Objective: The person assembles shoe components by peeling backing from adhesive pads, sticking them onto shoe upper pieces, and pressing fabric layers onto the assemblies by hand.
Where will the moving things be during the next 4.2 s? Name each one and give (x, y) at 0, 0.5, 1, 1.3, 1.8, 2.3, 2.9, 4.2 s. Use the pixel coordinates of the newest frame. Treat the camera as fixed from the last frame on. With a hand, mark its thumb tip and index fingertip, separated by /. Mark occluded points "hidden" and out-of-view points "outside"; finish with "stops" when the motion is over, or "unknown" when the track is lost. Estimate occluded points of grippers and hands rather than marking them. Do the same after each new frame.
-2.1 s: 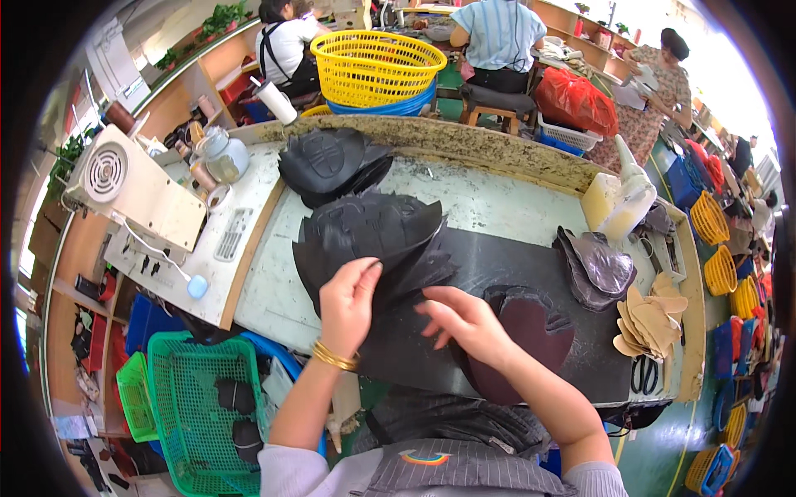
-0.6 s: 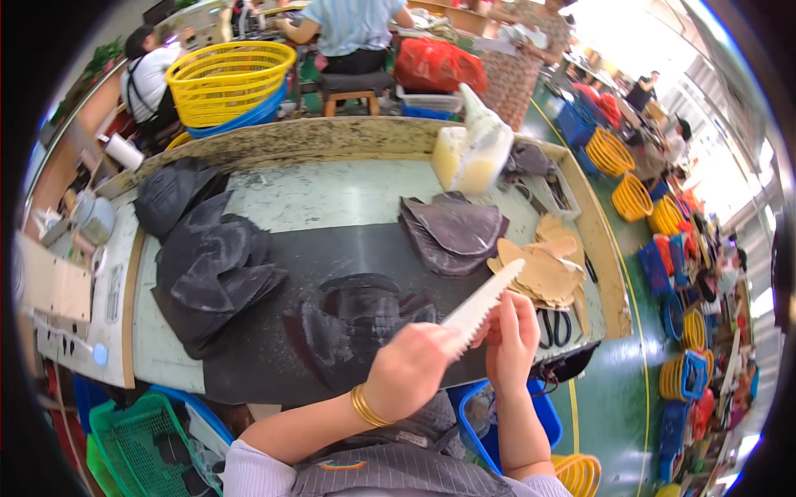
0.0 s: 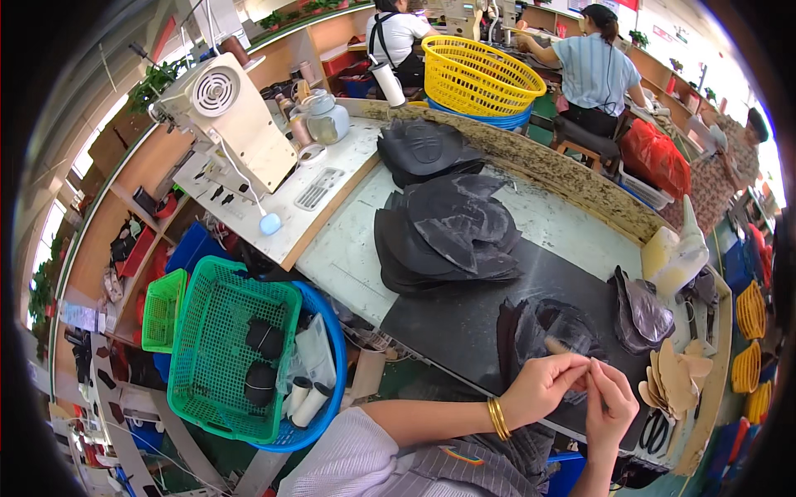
white serrated adhesive pad: (560, 349) (576, 351) (558, 410) (570, 429) (534, 369) (541, 387) (546, 443) (540, 387)
tan backing paper: (558, 348) (575, 350) (575, 449) (573, 465) (555, 367) (557, 376) hidden hidden
left hand: (582, 368)/(591, 363) (586, 386)/(596, 372) (553, 356)/(551, 367) (568, 419)/(571, 416) (538, 381)/(547, 384) (539, 398)/(542, 399) (543, 462)/(551, 451) (517, 440)/(540, 400)
right hand: (591, 377)/(594, 365) (594, 385)/(601, 373) (584, 420)/(572, 424) (543, 464)/(576, 436) (539, 419)/(545, 397) (549, 407)/(558, 393) (544, 469)/(550, 452) (637, 340)/(645, 345)

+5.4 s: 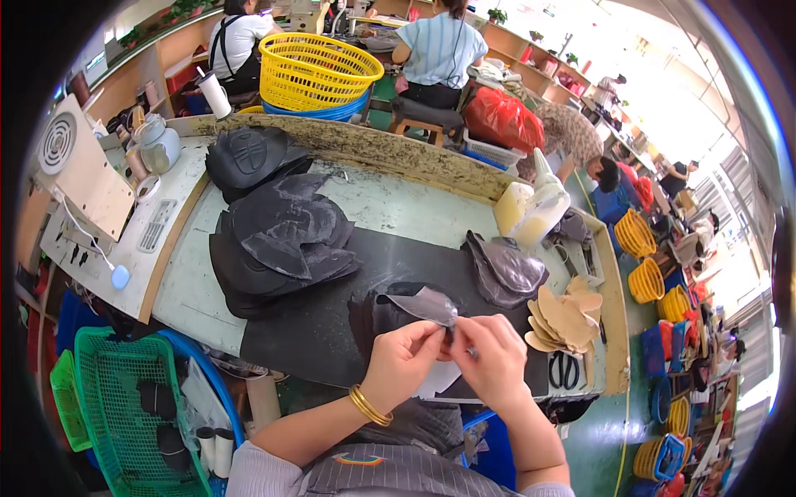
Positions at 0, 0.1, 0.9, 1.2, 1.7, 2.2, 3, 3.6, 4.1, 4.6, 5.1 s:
maroon fabric piece: (425, 308) (430, 317) (428, 335) (418, 404) (435, 372) (410, 375) (428, 365) (410, 399) (354, 344) (371, 362) (392, 360)
clear plastic backing film: (428, 303) (459, 327) (433, 327) (478, 431) (518, 429) (513, 427) (513, 427) hidden hidden hidden hidden
left hand: (437, 332)/(448, 325) (447, 335)/(455, 328) (423, 344)/(431, 345) (421, 352)/(420, 370) (458, 334)/(446, 355) (433, 339)/(419, 355) (433, 369)/(421, 364) (403, 374)/(399, 369) (388, 311)/(389, 316) (383, 324)/(384, 333) (401, 327)/(401, 334)
right hand: (463, 332)/(461, 320) (472, 332)/(473, 322) (430, 369)/(433, 366) (510, 426)/(500, 429) (454, 394)/(477, 386) (431, 368)/(444, 358) (446, 368)/(454, 355) (457, 383)/(447, 372) (484, 354)/(482, 347) (420, 378)/(418, 363) (474, 353)/(476, 356)

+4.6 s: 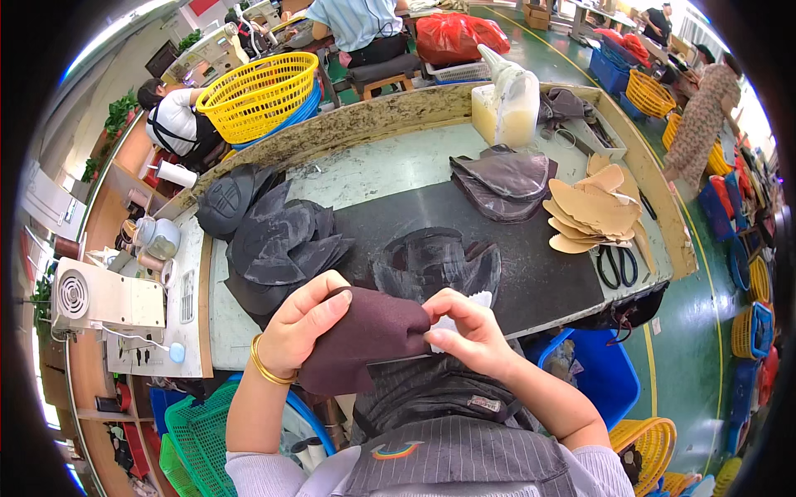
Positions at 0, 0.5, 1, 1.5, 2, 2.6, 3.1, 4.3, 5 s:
maroon fabric piece: (363, 335) (388, 326) (476, 314) (441, 287) (434, 286) (435, 289) (451, 289) (435, 281) (426, 291)
left hand: (343, 298)/(348, 307) (377, 292)/(382, 298) (433, 381)/(442, 388) (409, 285)/(412, 284) (396, 289)/(391, 289) (393, 294)/(382, 276) (448, 338)/(447, 307) (414, 311)/(420, 298) (406, 284)/(416, 275)
right hand: (426, 334)/(421, 318) (483, 286)/(493, 287) (523, 295)/(483, 289) (499, 270)/(488, 268) (482, 289)/(478, 278) (484, 294)/(481, 279) (505, 277)/(509, 278) (478, 330)/(468, 300) (464, 401)/(437, 379)

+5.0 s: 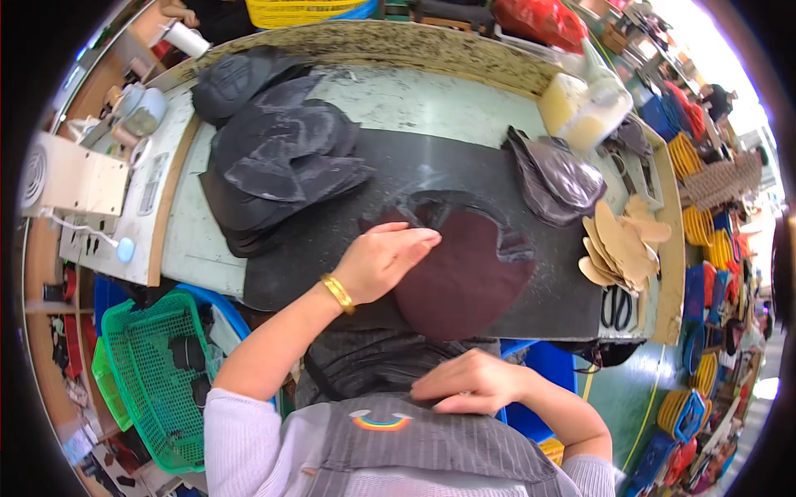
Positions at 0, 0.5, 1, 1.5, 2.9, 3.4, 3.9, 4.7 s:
black shoe upper piece: (289, 152) (293, 146) (446, 253) (446, 237) stops
white serrated adhesive pad: hidden hidden hidden hidden (544, 248) (494, 259) (505, 282) (489, 327)
tan backing paper: hidden hidden hidden hidden (529, 243) (472, 252) (485, 276) (508, 397)
left hand: (424, 248)/(434, 240) (248, 177)/(247, 150) (489, 325)/(485, 300) (550, 282)/(545, 274) (471, 242)/(476, 232) (467, 287)/(482, 274) (493, 309)/(506, 296) (509, 365)/(506, 359)
right hand: (448, 398)/(423, 363) (426, 312)/(430, 264) (585, 233)/(593, 235) (593, 223)/(604, 220) (526, 276)/(538, 254) (486, 298)/(489, 278) (507, 307)/(518, 300) (507, 381)/(526, 346)

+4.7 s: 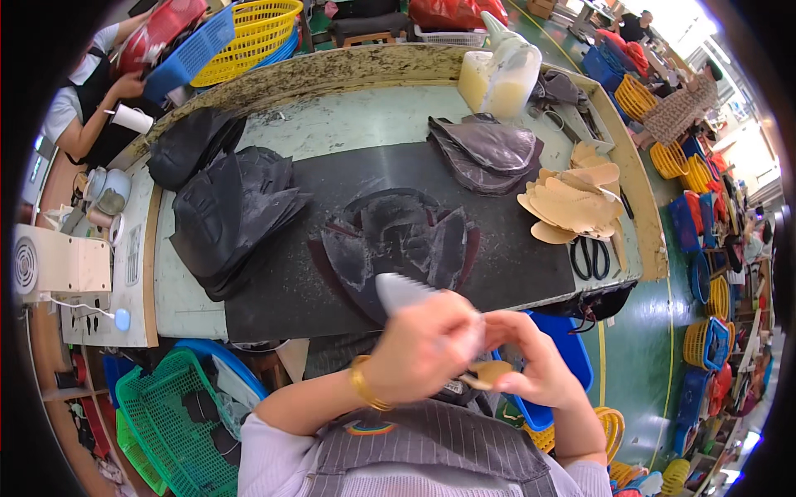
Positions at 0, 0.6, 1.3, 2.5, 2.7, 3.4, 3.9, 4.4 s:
white serrated adhesive pad: (420, 302) (402, 298) (413, 286) (362, 283) stops
tan backing paper: (489, 373) (446, 352) stops
maroon fabric piece: (488, 150) (488, 150) (487, 152) (403, 238) (387, 233) (420, 285) (455, 283) (435, 323)
clear plastic backing film: hidden (482, 148) (488, 145) (423, 240) (415, 245) (439, 289) (569, 364) hidden
left hand: (465, 337)/(463, 333) (378, 299)/(371, 290) (454, 344)/(451, 290) (418, 241)/(431, 231) (424, 246)/(421, 246) (404, 267)/(419, 272) (495, 351)/(510, 329) (411, 303)/(435, 307)
right hand: (483, 357)/(495, 319) (429, 298)/(442, 281) (515, 171)/(518, 164) (446, 232)/(442, 221) (449, 235)/(445, 229) (473, 289)/(468, 296) (543, 341)/(513, 337) (508, 291)/(464, 283)

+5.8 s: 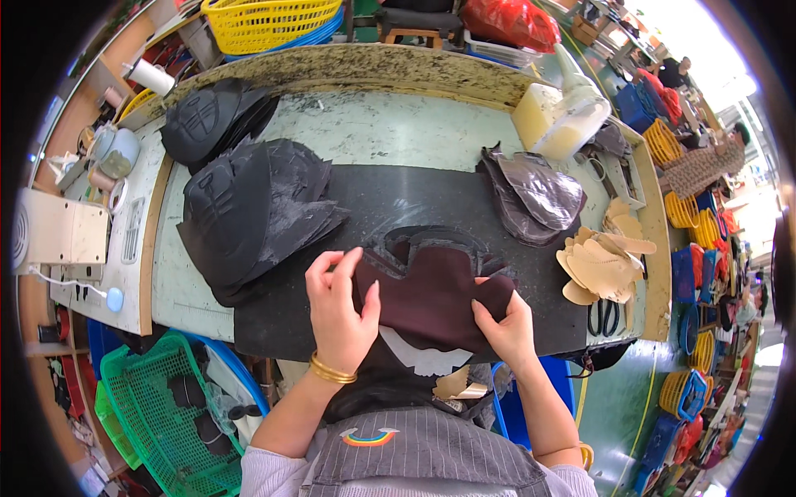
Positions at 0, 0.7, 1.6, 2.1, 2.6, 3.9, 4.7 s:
maroon fabric piece: (432, 298) (452, 309) (452, 309) (449, 300) (423, 99) (434, 120) (434, 120)
stack of maroon-lined shoe uppers: (429, 293) (429, 293) (429, 293) (439, 297) (417, 102) (432, 121) (432, 121)
left hand: (374, 283)/(364, 259) (402, 350)/(411, 311) (410, 304)/(416, 294) (405, 296)/(384, 273) (389, 147)/(377, 144) (368, 327)/(371, 296) (471, 348)/(469, 311)
right hand: (476, 302)/(478, 282) (521, 316)/(528, 297) (452, 443)/(437, 427) (424, 332)/(428, 278) (438, 157)/(418, 127) (542, 286)/(548, 297) (599, 286)/(609, 278)

